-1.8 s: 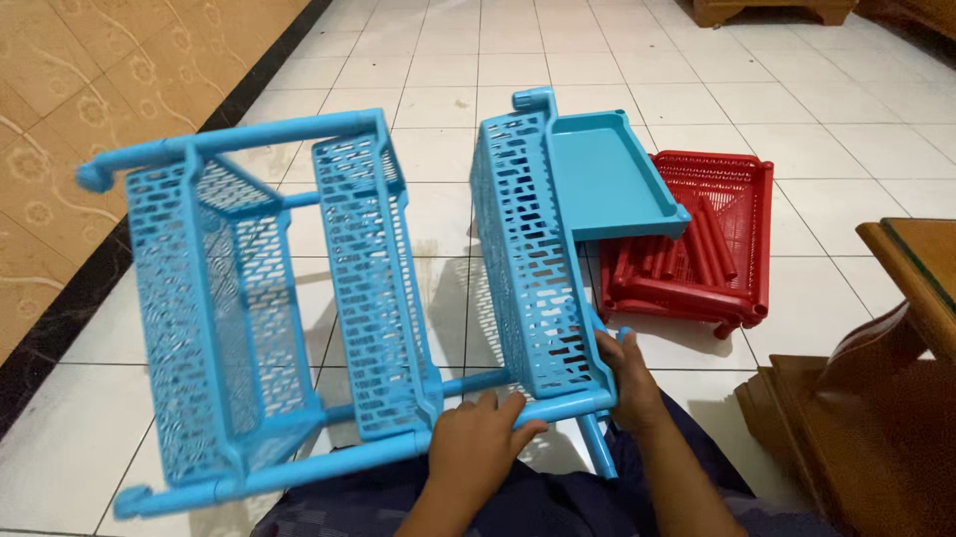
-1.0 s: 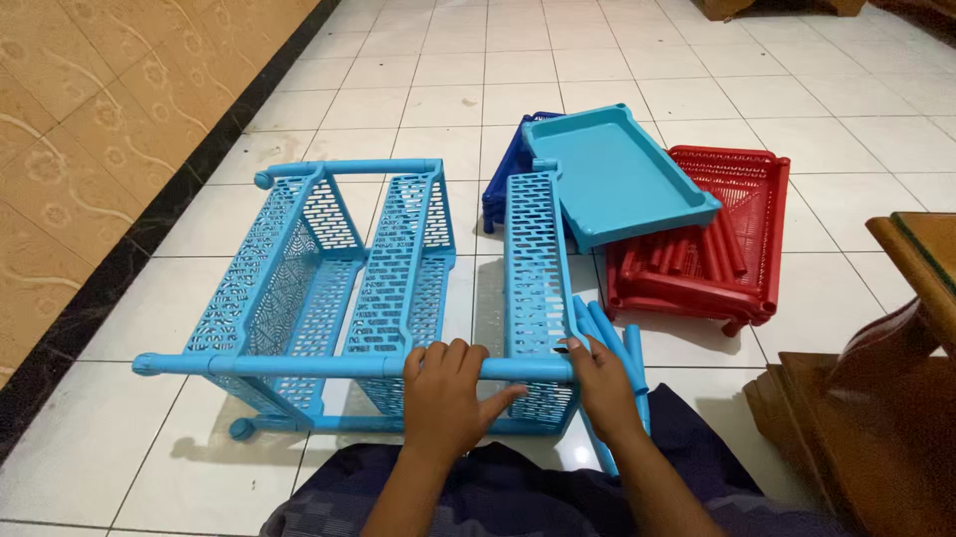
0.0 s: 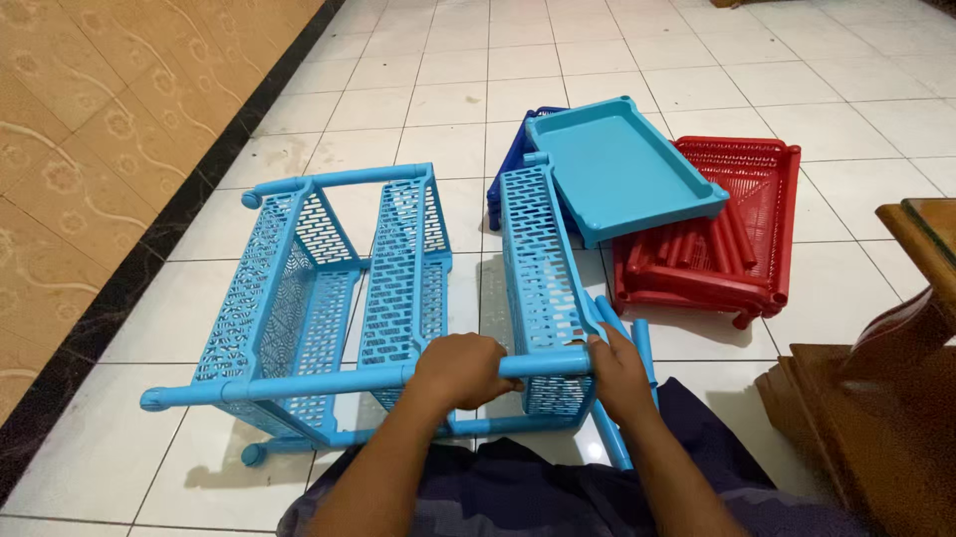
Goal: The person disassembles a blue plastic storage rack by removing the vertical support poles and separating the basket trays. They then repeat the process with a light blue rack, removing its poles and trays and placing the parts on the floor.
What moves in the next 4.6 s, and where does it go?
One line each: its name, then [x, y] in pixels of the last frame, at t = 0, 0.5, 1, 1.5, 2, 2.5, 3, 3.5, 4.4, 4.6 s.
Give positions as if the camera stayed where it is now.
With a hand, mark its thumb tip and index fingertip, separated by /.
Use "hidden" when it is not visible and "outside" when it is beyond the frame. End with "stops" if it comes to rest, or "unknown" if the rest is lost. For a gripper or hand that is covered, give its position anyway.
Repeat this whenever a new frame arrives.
light blue perforated basket tray: [545, 286] [551, 282] [555, 278] [554, 281] [564, 281] [560, 284] [560, 284] [560, 284] [547, 276] [524, 270]
light blue support pole: [481, 368] [488, 363] [488, 362] [484, 369] [486, 368] [571, 454] [582, 385] [644, 320] [619, 329] [619, 329]
light blue support pole: [497, 425] [498, 423] [501, 420] [497, 424] [516, 425] [496, 428] [510, 425] [519, 423] [517, 417] [513, 396]
left hand: [518, 391]/[497, 379] [508, 373]/[496, 361] [506, 369]/[498, 358] [517, 394]/[504, 383] [485, 372]/[473, 368] [547, 464]/[556, 437] [533, 398]/[517, 363] [526, 447]/[518, 409] [526, 434]/[520, 409] [523, 409]/[520, 383]
right hand: [590, 335]/[571, 329] [597, 330]/[577, 328] [602, 333]/[584, 327] [605, 333]/[589, 323] [613, 332]/[592, 326] [637, 317]/[634, 307] [606, 387]/[592, 365] [659, 335]/[667, 319] [601, 339]/[587, 337] [576, 349]/[579, 333]

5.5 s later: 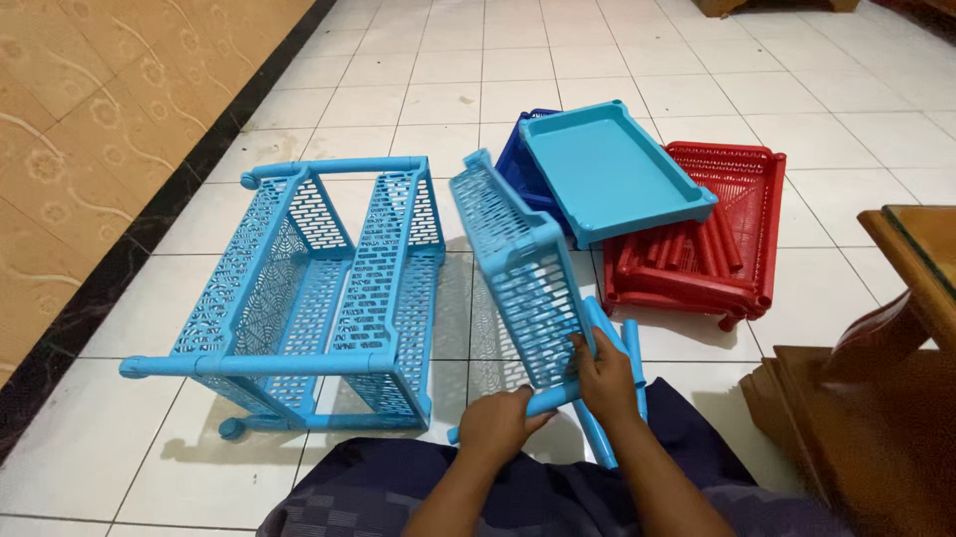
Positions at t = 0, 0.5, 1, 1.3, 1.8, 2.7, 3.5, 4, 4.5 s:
light blue perforated basket tray: [523, 276] [513, 283] [576, 263] [563, 268] [515, 280] [503, 291] [546, 227] [507, 281] [519, 307]
light blue support pole: [520, 410] [536, 419] [514, 408] [545, 427] [576, 414] stops
left hand: [552, 416]/[525, 410] [560, 435]/[539, 443] [516, 426]/[526, 399] [533, 430]/[548, 420] [546, 470]/[562, 433] [554, 470]/[555, 420] [532, 433]/[522, 384] [526, 426]/[509, 388] [523, 419]/[505, 387]
right hand: [577, 340]/[573, 341] [576, 348]/[574, 353] [631, 324]/[612, 330] [611, 332]/[597, 342] [574, 348]/[568, 351] [572, 361]/[564, 351] [594, 348]/[588, 334] [564, 374]/[558, 359] [567, 377]/[562, 361]

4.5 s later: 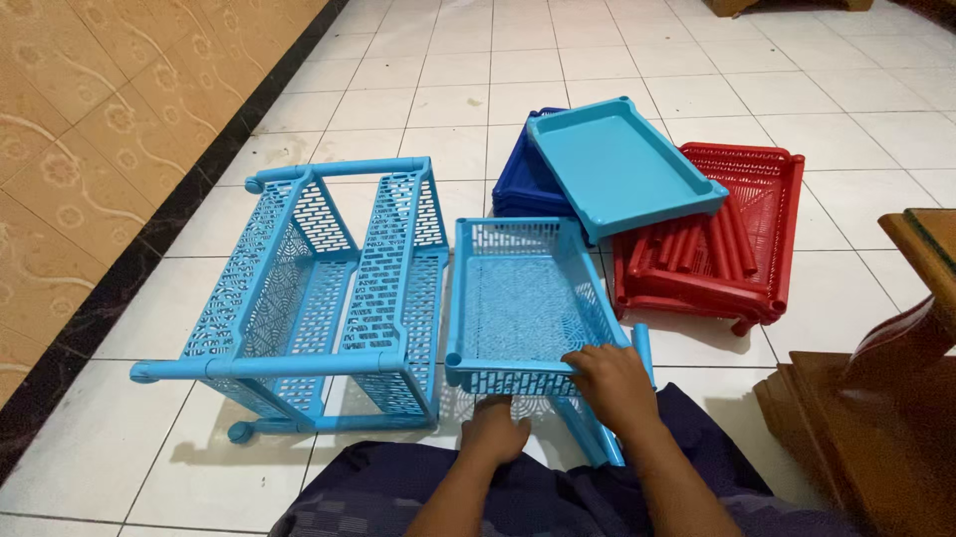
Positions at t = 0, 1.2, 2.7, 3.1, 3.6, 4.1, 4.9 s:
light blue wheeled rack: [308, 291] [308, 291] [315, 288] [256, 288] [414, 237] [451, 257] [451, 263]
light blue perforated basket tray: [523, 309] [486, 314] [521, 318] [520, 318] [515, 339] [478, 300] [478, 300]
left hand: [528, 421]/[509, 389] [575, 480]/[570, 455] [308, 352]/[316, 342] [211, 381]/[219, 385] [382, 326]/[384, 330] [492, 346]/[496, 355] [517, 364]/[479, 352]
right hand: [571, 379]/[566, 363] [536, 408]/[527, 393] [535, 413]/[545, 395] [535, 417]/[545, 402] [531, 431]/[541, 415] [578, 351]/[571, 331] [586, 341]/[572, 352]

